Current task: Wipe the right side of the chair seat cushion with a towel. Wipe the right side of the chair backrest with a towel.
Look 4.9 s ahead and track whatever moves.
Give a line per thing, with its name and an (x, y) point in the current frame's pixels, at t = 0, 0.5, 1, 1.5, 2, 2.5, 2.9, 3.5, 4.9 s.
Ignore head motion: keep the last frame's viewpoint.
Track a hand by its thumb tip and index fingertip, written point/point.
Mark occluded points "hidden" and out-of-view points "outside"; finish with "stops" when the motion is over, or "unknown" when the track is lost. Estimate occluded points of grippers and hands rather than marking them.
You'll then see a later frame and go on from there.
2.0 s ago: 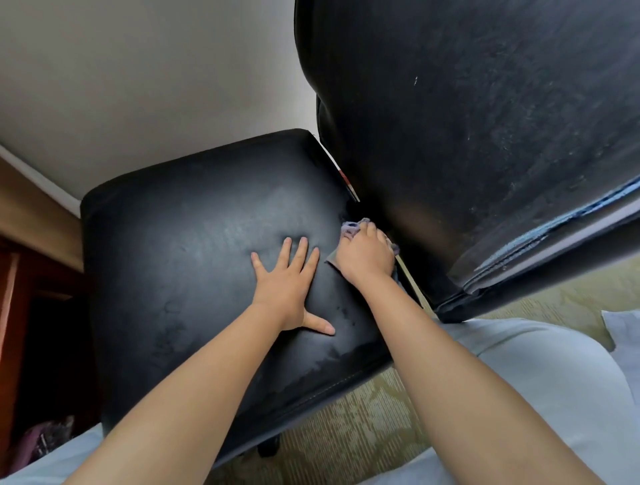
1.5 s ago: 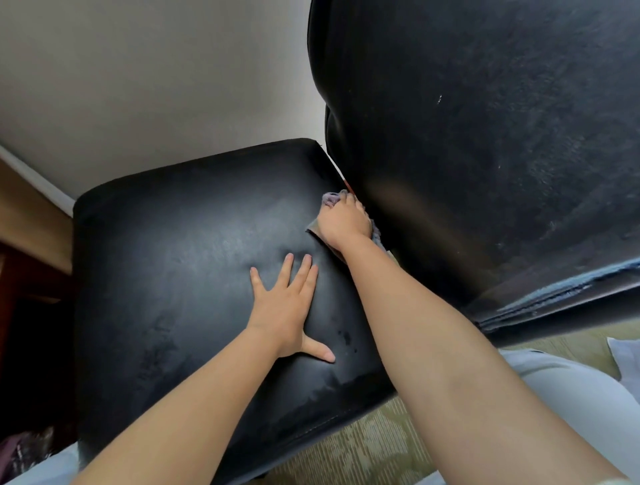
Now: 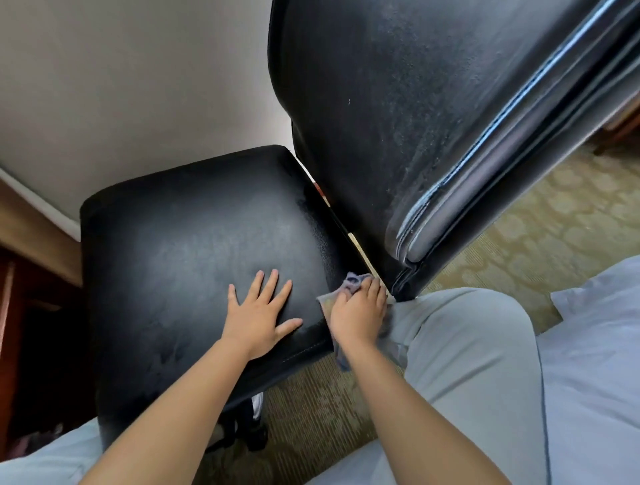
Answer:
small gray multicolored towel: (354, 303) (342, 321) (319, 337) (321, 355) (337, 345) (316, 331) (318, 345) (310, 343) (298, 336)
left hand: (301, 316)/(290, 275) (298, 366)/(282, 283) (283, 383)/(280, 298) (271, 379)/(273, 301) (275, 354)/(279, 335) (284, 349)/(308, 355) (301, 351)/(296, 329) (277, 331)/(286, 331) (267, 331)/(281, 308)
right hand: (348, 287)/(375, 274) (344, 313)/(375, 303) (315, 349)/(331, 312) (336, 345)/(353, 341) (346, 323)/(351, 319) (322, 308)/(313, 304) (334, 313)/(339, 308) (330, 316)/(334, 320) (310, 316)/(305, 319)

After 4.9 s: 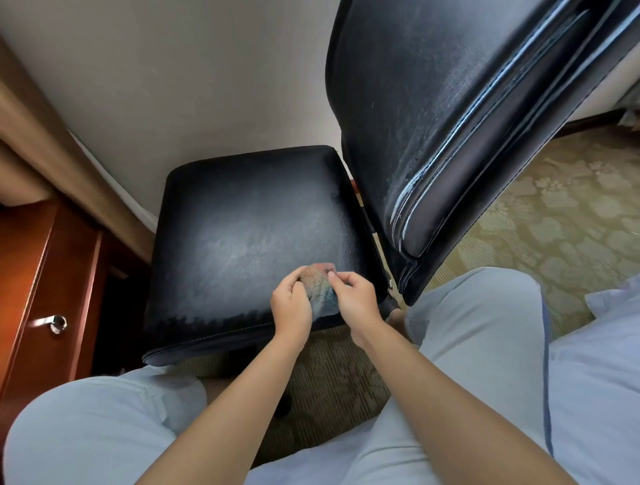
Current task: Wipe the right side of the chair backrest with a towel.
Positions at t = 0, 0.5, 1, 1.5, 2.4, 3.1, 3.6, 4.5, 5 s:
small gray multicolored towel: (319, 289) (346, 287) (373, 289) (400, 272) (410, 267) (409, 265) (399, 279) (414, 272) (420, 281)
left hand: (294, 282)/(306, 266) (346, 279)/(338, 260) (374, 283)/(368, 264) (407, 265)/(395, 246) (422, 251)/(411, 246) (419, 255)/(405, 248) (404, 270)/(394, 264) (407, 260)/(398, 251) (405, 262)/(402, 264)
right hand: (330, 272)/(326, 276) (389, 269)/(375, 270) (426, 272)/(418, 260) (427, 275)/(428, 242) (432, 271)/(426, 239) (430, 267)/(434, 236) (426, 268)/(436, 250) (432, 260)/(417, 256) (437, 259)/(424, 254)

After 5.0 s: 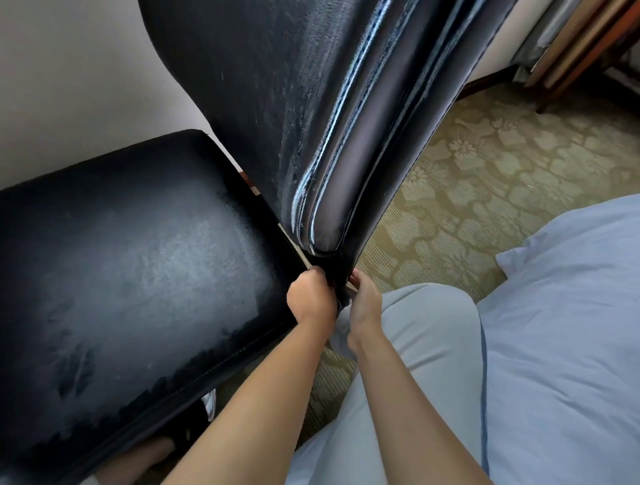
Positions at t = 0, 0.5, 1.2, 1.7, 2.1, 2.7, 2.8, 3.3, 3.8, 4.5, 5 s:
small gray multicolored towel: (339, 298) (317, 305) (298, 316) (302, 328) (307, 312) (315, 289) (318, 287) (333, 253) (332, 276) (332, 269) (320, 290)
left hand: (320, 279)/(317, 279) (309, 287)/(302, 286) (281, 293)/(285, 292) (294, 309)/(305, 295) (279, 310)/(276, 276) (287, 313)/(275, 271) (283, 316)/(274, 270) (259, 335)/(261, 284) (239, 354)/(250, 302) (232, 358)/(245, 308) (234, 340)/(240, 326)
right hand: (353, 274)/(338, 268) (329, 303)/(321, 306) (314, 292)/(319, 293) (301, 295)/(294, 306) unknown

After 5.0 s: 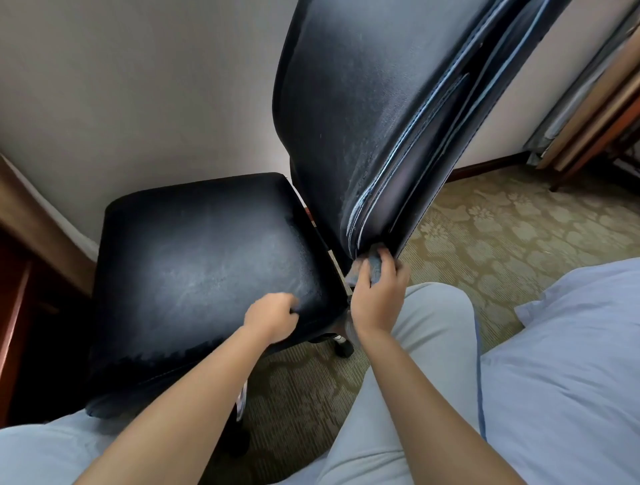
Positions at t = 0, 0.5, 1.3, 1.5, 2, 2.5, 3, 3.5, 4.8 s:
small gray multicolored towel: (367, 268) (354, 272) (354, 244) (357, 273) (347, 252) (343, 276) (343, 268) (347, 277) (358, 217)
left hand: (293, 310)/(296, 304) (314, 245)/(324, 238) (320, 180)/(342, 178) (320, 179)/(343, 179) (324, 180)/(344, 180) (330, 183)/(345, 181) (333, 182)/(345, 179) (336, 184)/(345, 179) (333, 175)/(347, 177)
right hand: (367, 260)/(379, 246) (351, 268)/(360, 258) (355, 236)/(364, 231) (360, 267)/(361, 264) (349, 245)/(359, 237) (362, 264)/(360, 266) (359, 258)/(351, 254) (371, 266)/(373, 263) (364, 208)/(377, 190)

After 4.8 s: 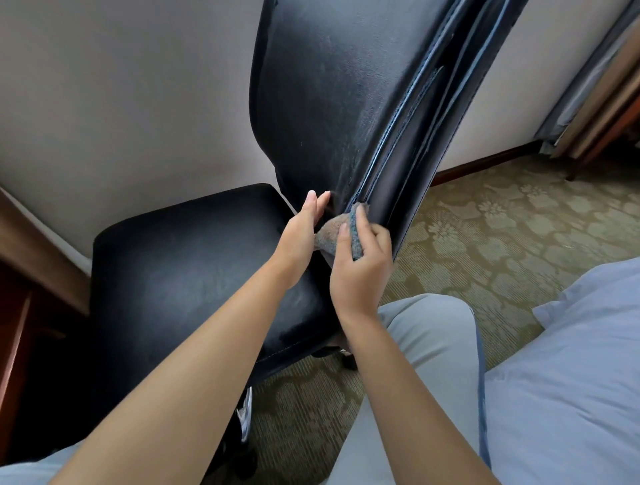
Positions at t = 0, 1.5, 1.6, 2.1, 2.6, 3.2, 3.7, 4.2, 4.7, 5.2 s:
small gray multicolored towel: (342, 236) (344, 258) (348, 243) (342, 270) (349, 223) (351, 206) (346, 283) (351, 260) (360, 269) (357, 271)
left hand: (312, 193)/(331, 191) (316, 196)/(330, 192) (315, 196)/(330, 191) (320, 198)/(339, 193) (318, 193)/(333, 195) (316, 192)/(335, 197) (320, 197)/(334, 194) (350, 220)/(334, 193) (357, 225)/(327, 178) (357, 222)/(328, 173)
right hand: (347, 226)/(361, 205) (352, 243)/(355, 231) (358, 223)/(363, 214) (344, 258)/(352, 261) (354, 209)/(363, 209) (361, 188)/(370, 184) (351, 272)/(355, 270) (343, 248)/(350, 245) (360, 262)/(367, 255) (359, 265)/(367, 257)

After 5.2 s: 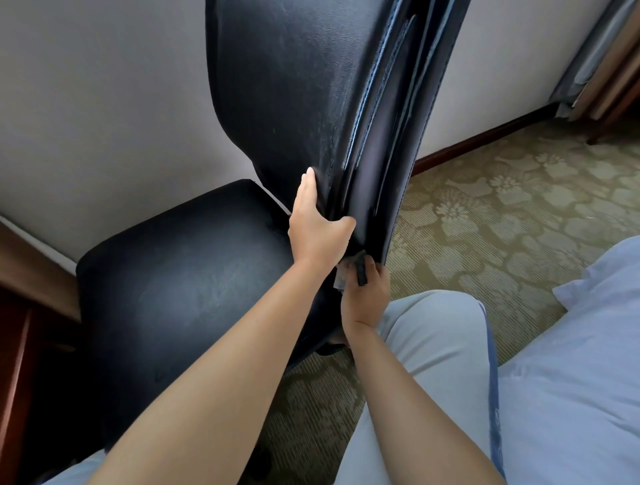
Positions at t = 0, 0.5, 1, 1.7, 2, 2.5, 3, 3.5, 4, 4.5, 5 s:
small gray multicolored towel: (352, 271) (346, 273) (327, 232) (335, 171) (332, 218) (343, 211) (344, 185) (346, 178) (351, 153) (342, 181) (347, 172)
left hand: (344, 221)/(308, 169) (341, 228)/(311, 174) (299, 192)/(322, 183) (299, 181)/(334, 184) (302, 159)/(327, 157) (315, 128)/(318, 116) (309, 132)/(323, 125) (313, 138)/(335, 136) (314, 149)/(329, 139) (315, 153)/(326, 137) (310, 166)/(325, 139)
right hand: (353, 264)/(362, 255) (356, 260)/(359, 251) (341, 211)/(350, 199) (342, 149)/(353, 143) (337, 202)/(348, 195) (339, 195)/(342, 197) (350, 167)/(351, 170) (350, 161)/(359, 161) (359, 124)/(373, 120) (352, 155)/(366, 148) (355, 148)/(369, 141)

